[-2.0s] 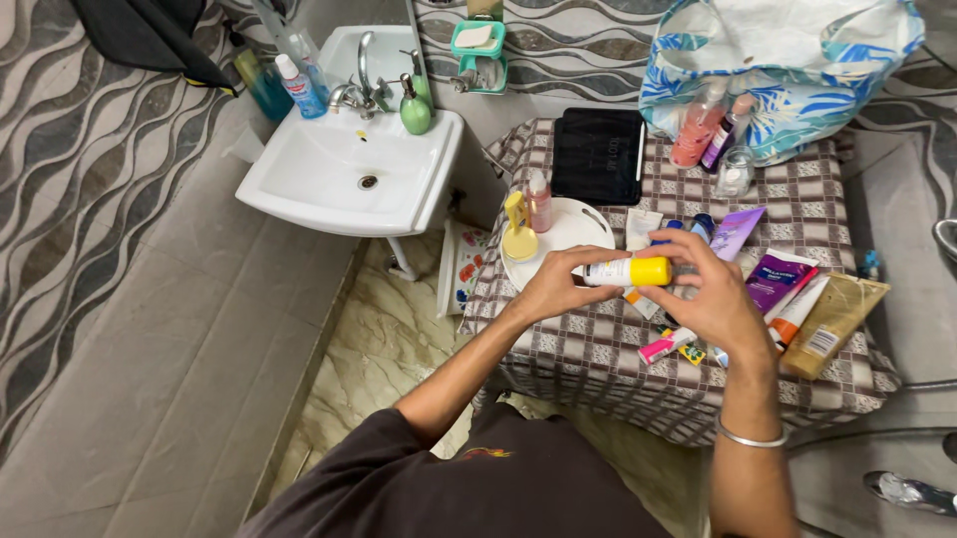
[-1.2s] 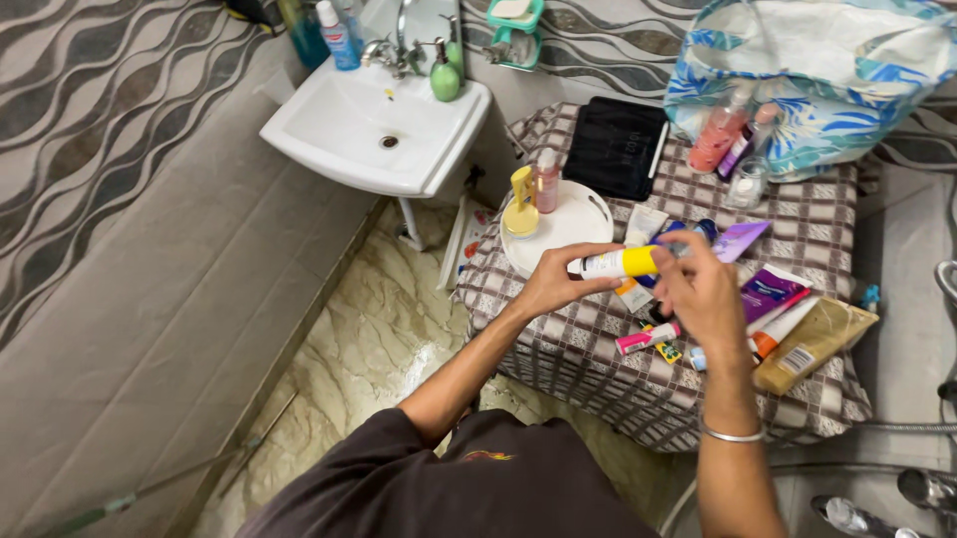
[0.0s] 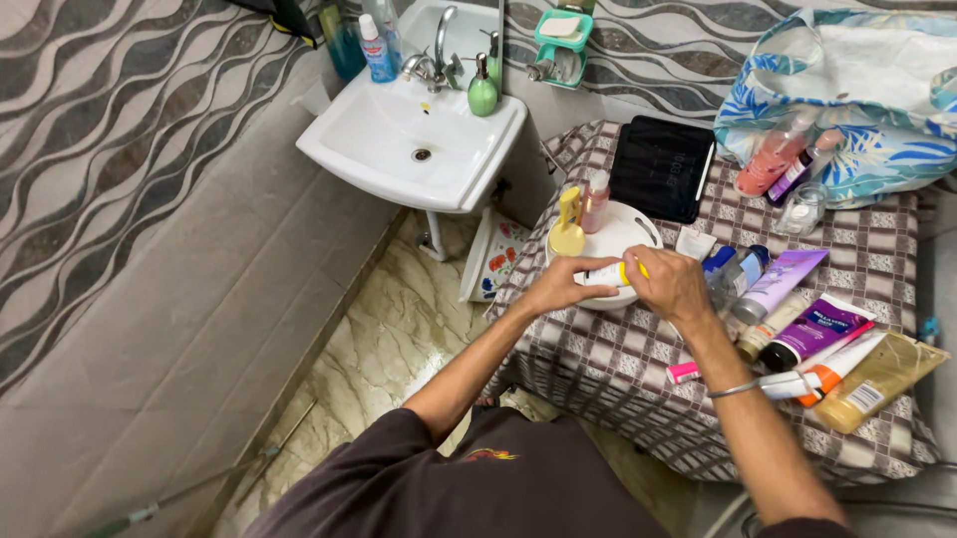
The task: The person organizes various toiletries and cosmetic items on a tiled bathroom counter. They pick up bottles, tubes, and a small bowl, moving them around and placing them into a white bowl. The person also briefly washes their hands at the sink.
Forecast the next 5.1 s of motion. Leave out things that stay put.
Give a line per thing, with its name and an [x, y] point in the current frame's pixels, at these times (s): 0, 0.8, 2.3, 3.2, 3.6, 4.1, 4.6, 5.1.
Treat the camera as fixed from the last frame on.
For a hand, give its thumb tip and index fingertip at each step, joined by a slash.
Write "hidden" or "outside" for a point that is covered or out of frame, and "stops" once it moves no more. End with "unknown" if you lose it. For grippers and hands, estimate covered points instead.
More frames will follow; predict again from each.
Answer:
white bottle with yellow cap: [615, 275] [631, 218] [610, 210] stops
left hand: [613, 291]/[615, 259] [585, 224]/[563, 173] [547, 221]/[536, 182] [378, 151]/[375, 135] [381, 90]/[379, 78] [437, 69]/[437, 60] [452, 69]/[456, 69] [455, 70]/[459, 73]
right hand: [626, 253]/[631, 256] [620, 215]/[642, 195] [592, 207]/[599, 202] [430, 86]/[445, 69] [435, 71]/[446, 59] [412, 106]/[412, 107] [405, 90]/[403, 96] [418, 101]/[418, 94]

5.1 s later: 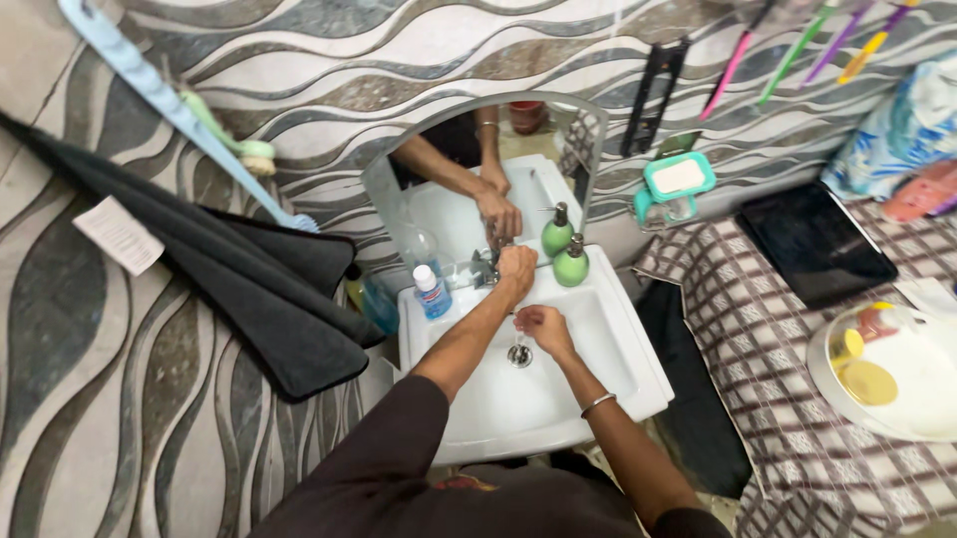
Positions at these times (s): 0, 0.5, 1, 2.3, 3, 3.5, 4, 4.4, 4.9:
white cream tube: [930, 297] [930, 297] [930, 297] [930, 297] [930, 297] [920, 303] outside outside outside
left hand: [523, 261]/[525, 260] [590, 274]/[581, 271] [888, 458]/[878, 433] outside outside outside/[950, 324] outside outside outside
right hand: [524, 321]/[516, 312] [656, 312]/[662, 306] [930, 514]/outside outside [930, 292]/[940, 284] [918, 311]/[919, 294] outside outside outside

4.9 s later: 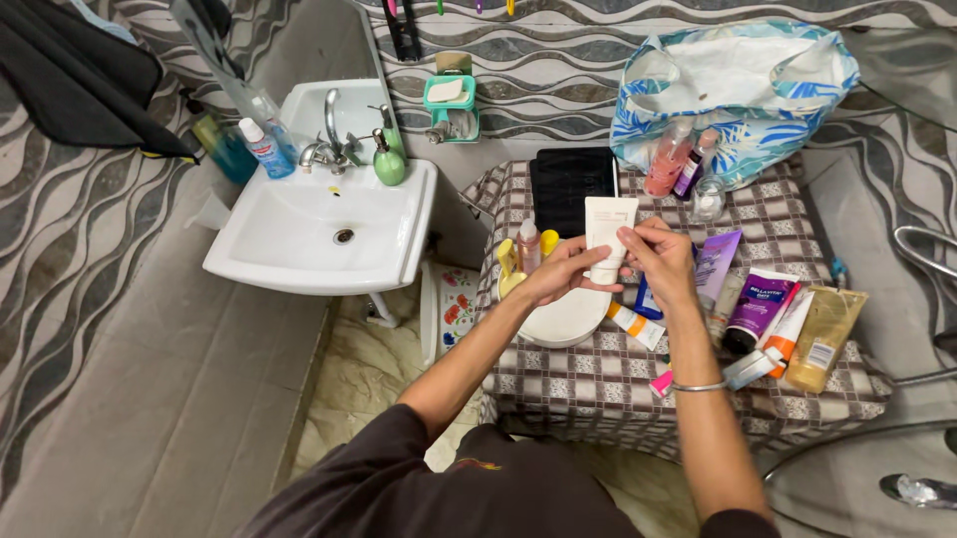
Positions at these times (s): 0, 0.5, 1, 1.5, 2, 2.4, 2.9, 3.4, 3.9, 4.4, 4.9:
white cream tube: [607, 236] [627, 243] [620, 240] [616, 239] [592, 229] [583, 218] [592, 251] [594, 242] [578, 248] [572, 245] [564, 245]
left hand: [602, 248]/[622, 245] [623, 257]/[637, 254] [614, 254]/[630, 251] [615, 278]/[626, 256] [588, 273]/[599, 244] [580, 267]/[588, 233] [583, 275]/[588, 255] [544, 253]/[544, 239] [534, 255]/[528, 231] [535, 255]/[532, 233] [548, 245]/[553, 226]
right hand: [622, 235]/[620, 240] [626, 223]/[614, 226] [632, 217]/[607, 220] [608, 237]/[599, 230] [599, 223]/[582, 231] [594, 226]/[580, 220] [602, 250]/[589, 245] [597, 243]/[593, 242] [577, 251]/[581, 238] [567, 249]/[576, 233] [572, 259]/[574, 243]

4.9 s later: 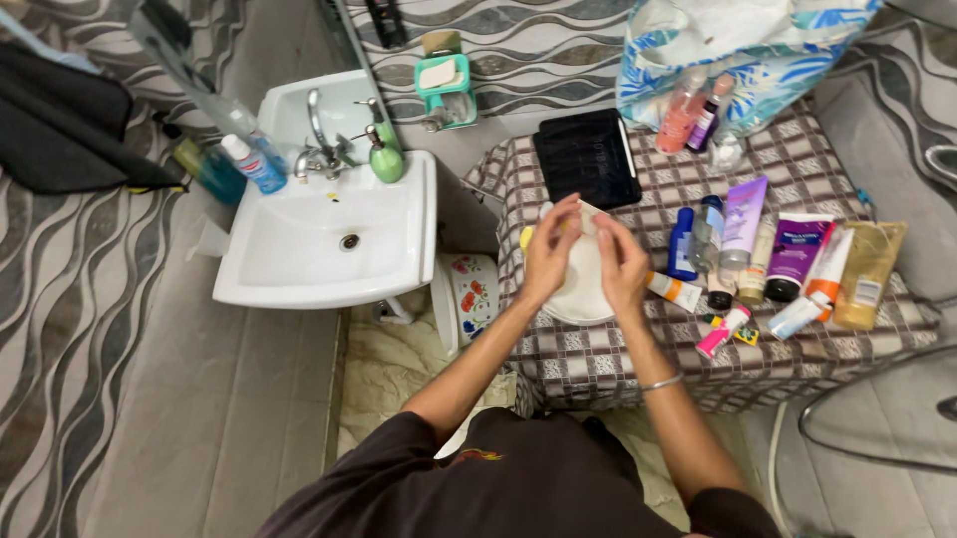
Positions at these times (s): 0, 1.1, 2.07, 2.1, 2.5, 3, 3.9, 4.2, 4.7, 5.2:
lilac tube with silver cap: [742, 221] [742, 221] [738, 202] [738, 201] [763, 195] [780, 188] [537, 213] [470, 232] [393, 256] [272, 290]
left hand: [580, 224]/[581, 203] [784, 257]/[777, 245] [740, 231]/[731, 221] [740, 228]/[732, 221] [771, 210]/[750, 200] [775, 203]/[765, 182] [560, 210]/[556, 177] [502, 235]/[500, 219] [416, 252]/[420, 246] [285, 279]/[296, 275]
right hand: [606, 235]/[603, 216] [869, 222]/[854, 203] [841, 219]/[844, 200] [843, 220]/[846, 200] [851, 227]/[862, 205] [801, 233]/[769, 224] [623, 243]/[590, 240] [535, 268]/[514, 255] [463, 284]/[445, 271] [343, 304]/[326, 293]

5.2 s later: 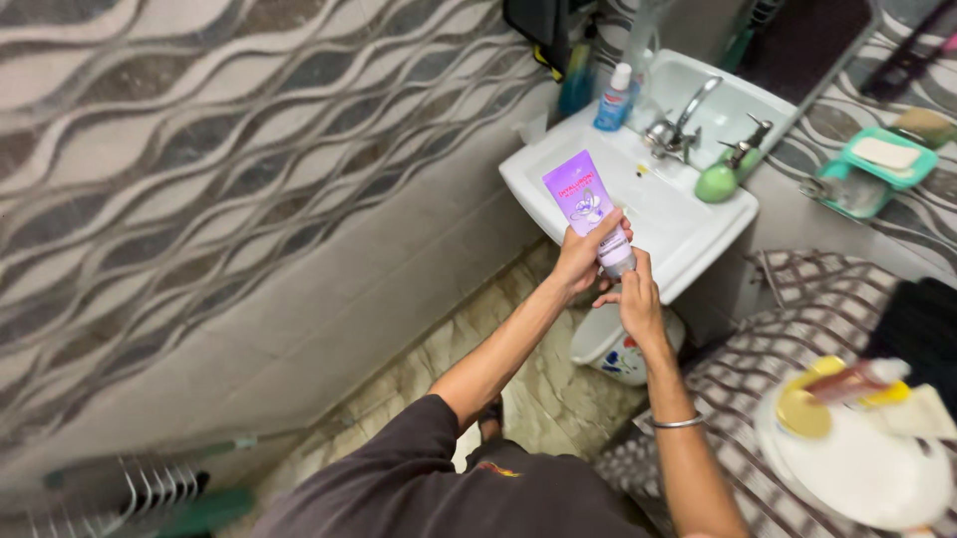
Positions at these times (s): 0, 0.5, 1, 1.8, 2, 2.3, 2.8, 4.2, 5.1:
lilac tube with silver cap: [589, 211] [535, 149] [569, 101] [607, 61] [610, 49] [621, 51] [623, 47] [646, 52] [711, 111]
left hand: [615, 213]/[621, 217] [553, 146]/[560, 148] [584, 98]/[591, 98] [623, 61]/[634, 58] [627, 52]/[638, 49] [640, 57]/[655, 53] [640, 45]/[652, 44] [668, 52]/[675, 52] [728, 123]/[751, 125]
right hand: [628, 268]/[620, 248] [576, 204]/[572, 184] [607, 153]/[609, 141] [648, 114]/[650, 106] [648, 111]/[649, 103] [652, 108]/[652, 101] [659, 99]/[657, 95] [695, 97]/[699, 93] [719, 129]/[750, 124]

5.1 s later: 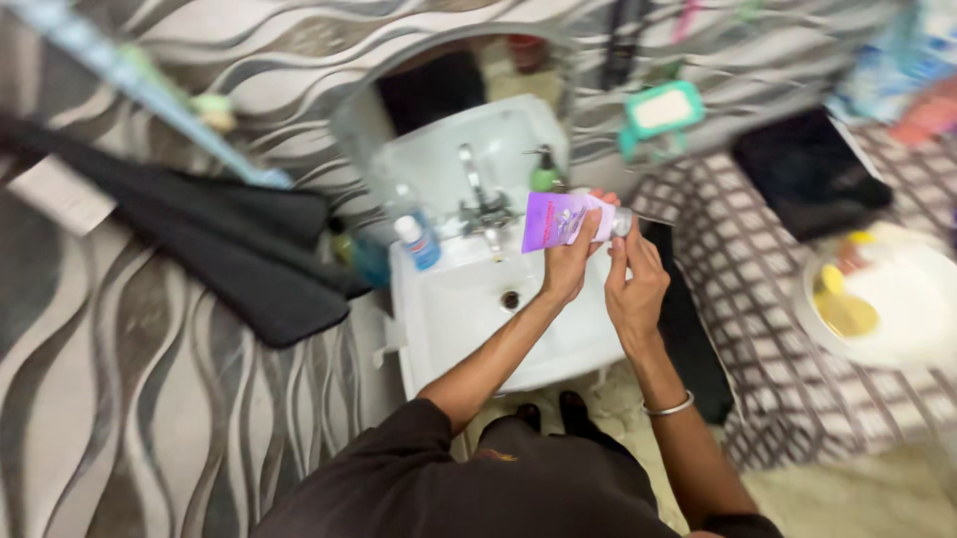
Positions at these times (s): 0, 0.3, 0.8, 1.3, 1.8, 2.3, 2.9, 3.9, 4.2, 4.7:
lilac tube with silver cap: [571, 221] [707, 263] outside outside hidden hidden hidden hidden hidden hidden
left hand: [593, 215]/[597, 192] [748, 273]/[762, 250] outside outside unknown
right hand: [618, 240]/[631, 213] [764, 307]/[814, 290] outside outside unknown

